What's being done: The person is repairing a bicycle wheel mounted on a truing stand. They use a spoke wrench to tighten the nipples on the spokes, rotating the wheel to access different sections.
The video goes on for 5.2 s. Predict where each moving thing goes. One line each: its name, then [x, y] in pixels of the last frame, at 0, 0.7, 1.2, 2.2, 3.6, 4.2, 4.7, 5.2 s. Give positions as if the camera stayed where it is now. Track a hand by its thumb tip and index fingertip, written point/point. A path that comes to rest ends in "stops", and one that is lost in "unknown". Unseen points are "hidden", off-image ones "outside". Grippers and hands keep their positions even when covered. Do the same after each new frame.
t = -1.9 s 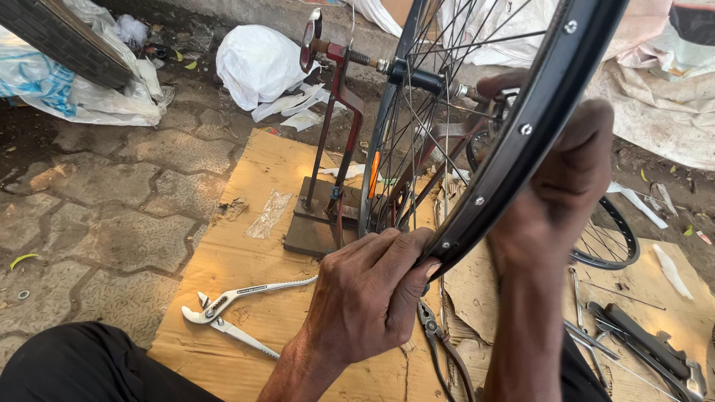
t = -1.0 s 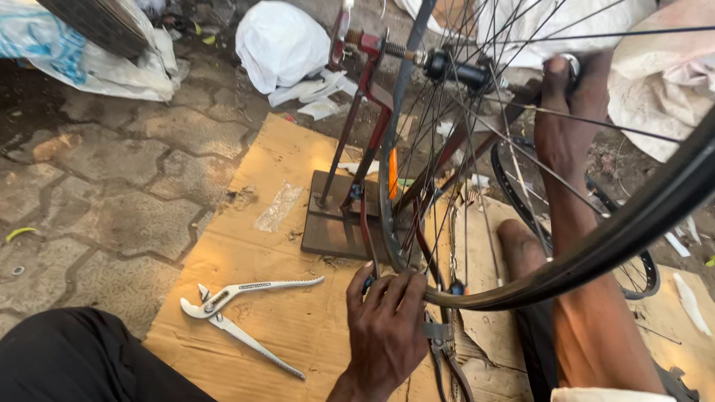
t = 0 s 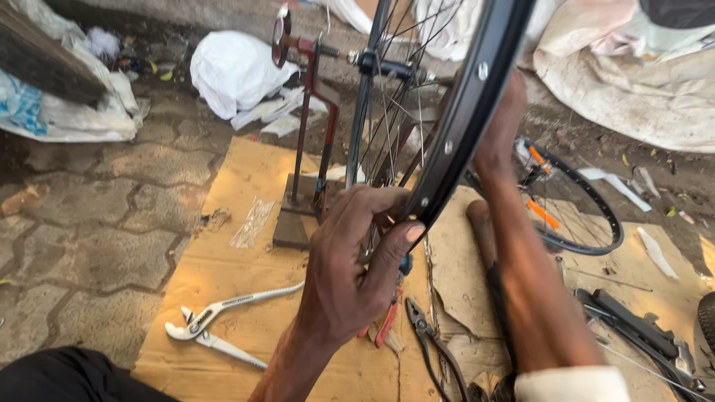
black spoked bicycle wheel with orange reflector: [397, 71] [418, 64] [409, 65] [403, 55] [405, 65] [404, 61] [407, 64] [406, 67]
small round metal spoke wrench: hidden [468, 159] [470, 164] outside [481, 10] [445, 66] [449, 82] [462, 62]
left hand: [411, 223]/[408, 203] [347, 194]/[359, 171] [388, 182]/[385, 184] [384, 188]/[376, 180] [401, 173]/[400, 204] [399, 164]/[402, 195] [401, 169]/[404, 198] [402, 170]/[407, 200]
right hand: [469, 67]/[465, 76] [442, 174]/[481, 147] [448, 179]/[484, 150] [472, 36]/[464, 27] [472, 43]/[508, 32] [487, 82]/[446, 73] [442, 99]/[492, 76] [460, 91]/[489, 107]

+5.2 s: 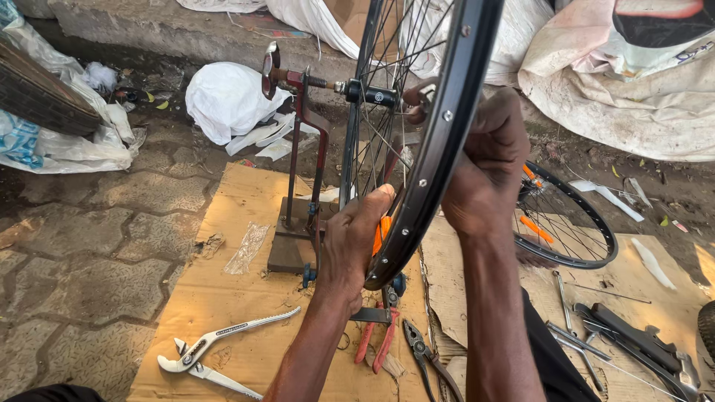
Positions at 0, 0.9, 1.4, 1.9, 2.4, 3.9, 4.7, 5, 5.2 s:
small round metal spoke wrench: [428, 95] [418, 115] [420, 128] [421, 126] [424, 103] [419, 143] [464, 116] [483, 104] [426, 93]
left hand: [383, 195]/[392, 223] [378, 200]/[358, 187] [373, 217]/[385, 213] [374, 213]/[365, 201] [376, 203]/[387, 219] [379, 203]/[388, 227] [390, 225]/[365, 199] [383, 215]/[362, 214] [383, 217]/[385, 223]
right hand: [429, 121]/[457, 135] [411, 140]/[407, 110] [438, 138]/[445, 125] [407, 139]/[424, 125] [444, 99]/[446, 95] [472, 120]/[426, 125] [442, 144]/[468, 105] [462, 131]/[480, 89] [447, 118]/[443, 101]

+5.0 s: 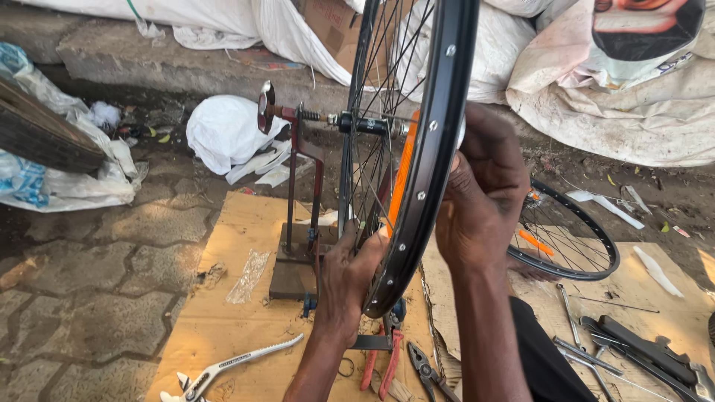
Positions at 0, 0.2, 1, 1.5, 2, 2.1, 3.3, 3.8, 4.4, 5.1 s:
black spoked bicycle wheel with orange reflector: [375, 126] [372, 132] [372, 126] [377, 121] [388, 120] [391, 121] [385, 125] [375, 119] [367, 122] [363, 123]
small round metal spoke wrench: [459, 134] [407, 125] [442, 177] [444, 183] [441, 186] [450, 170] [442, 175] [409, 114] [391, 137] [402, 131]
left hand: [377, 238]/[359, 237] [377, 240]/[381, 244] [420, 264]/[385, 217] [406, 262]/[387, 225] [421, 263]/[402, 218] [422, 263]/[412, 224] [428, 261]/[401, 197] [425, 251]/[390, 186] [417, 248]/[396, 227] [416, 256]/[403, 235]
right hand: [441, 160]/[455, 120] [428, 147]/[423, 131] [434, 190]/[452, 175] [463, 210]/[479, 206] [451, 196]/[456, 204] [449, 183]/[455, 190] [429, 196]/[454, 145] [411, 151]/[411, 104] [434, 143]/[402, 121] [372, 133]/[399, 119]

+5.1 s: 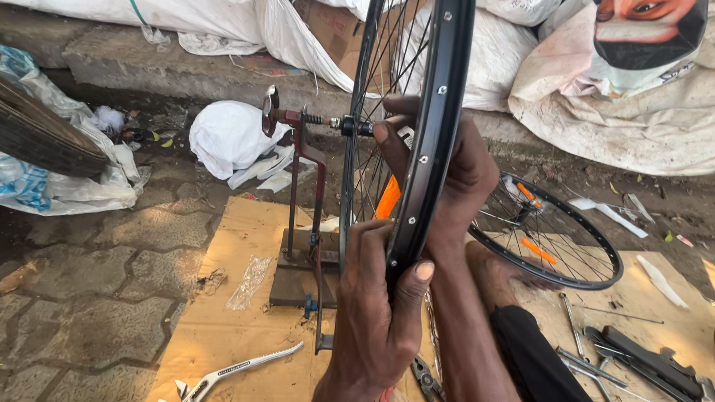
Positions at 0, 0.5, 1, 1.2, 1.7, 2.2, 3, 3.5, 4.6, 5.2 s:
small round metal spoke wrench: [408, 137] [400, 147] [408, 153] [400, 141] [469, 110] hidden hidden [459, 156] [398, 164] [411, 154]
left hand: [421, 261]/[408, 241] [418, 260]/[405, 232] [426, 265]/[414, 246] [424, 262]/[408, 239] [448, 247]/[385, 181] [440, 242]/[382, 170] [445, 248]/[387, 172] [398, 290]/[365, 228] [391, 269]/[381, 206] [363, 243]/[331, 173]
right hand: [379, 139]/[405, 125] [374, 136]/[393, 121] [390, 174]/[404, 135] [381, 158]/[411, 122] [441, 139]/[473, 107] [446, 133]/[407, 134] [387, 189]/[438, 178] [423, 179]/[453, 173] [408, 162]/[430, 149] [399, 166]/[430, 183]

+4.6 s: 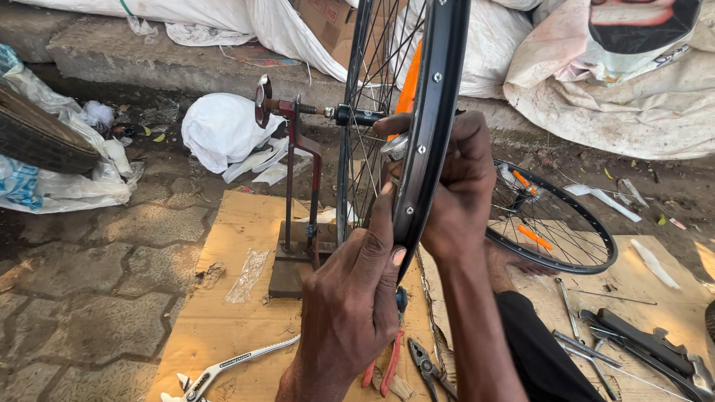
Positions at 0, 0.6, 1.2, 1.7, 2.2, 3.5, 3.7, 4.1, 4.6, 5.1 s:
small round metal spoke wrench: [394, 145] [407, 134] [408, 129] [405, 134] [401, 139] [413, 132] [410, 115] [414, 122] [410, 109] [406, 97]
left hand: [389, 252]/[378, 188] [360, 225]/[326, 155] [385, 121]/[423, 136] [385, 119]/[419, 150] [382, 123]/[400, 171] [419, 265]/[380, 189] [421, 267]/[378, 191] [421, 266]/[383, 197] [423, 247]/[384, 177] [415, 263]/[376, 200]
right hand: [404, 143]/[426, 128] [396, 148]/[427, 164] [423, 163]/[437, 125] [399, 184]/[406, 133] [401, 171]/[420, 171] [410, 139]/[451, 116] [388, 121]/[397, 99] [418, 140]/[414, 118] [438, 133]/[459, 124] [407, 127]/[416, 89]

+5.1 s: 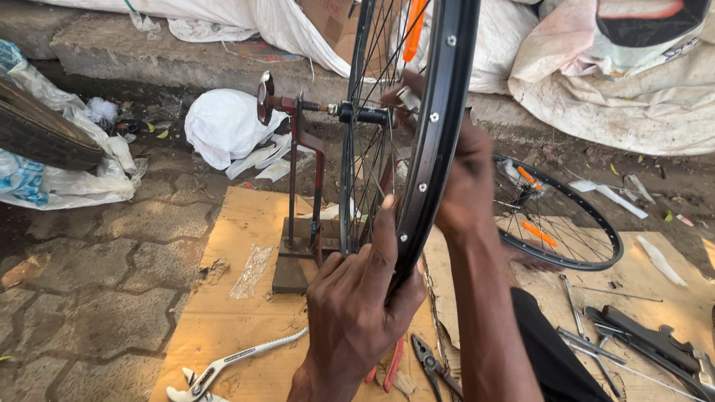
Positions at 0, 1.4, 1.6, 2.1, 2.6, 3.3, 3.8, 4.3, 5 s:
small round metal spoke wrench: [409, 99] [405, 139] [403, 142] [404, 145] [400, 146] [404, 135] [408, 151] [409, 154] [404, 126]
left hand: [417, 266]/[378, 203] [413, 282]/[375, 219] [413, 287]/[373, 222] [413, 284]/[375, 220] [412, 277]/[376, 211] [430, 254]/[381, 176] [430, 264]/[386, 182] [432, 258]/[382, 175] [427, 248]/[384, 163]
right hand: [409, 129]/[419, 91] [421, 133]/[411, 119] [422, 142]/[430, 130] [388, 165]/[426, 121] [419, 160]/[418, 155] [412, 128]/[404, 117] [442, 162]/[435, 149] [403, 175]/[429, 153] [408, 150]/[425, 150]

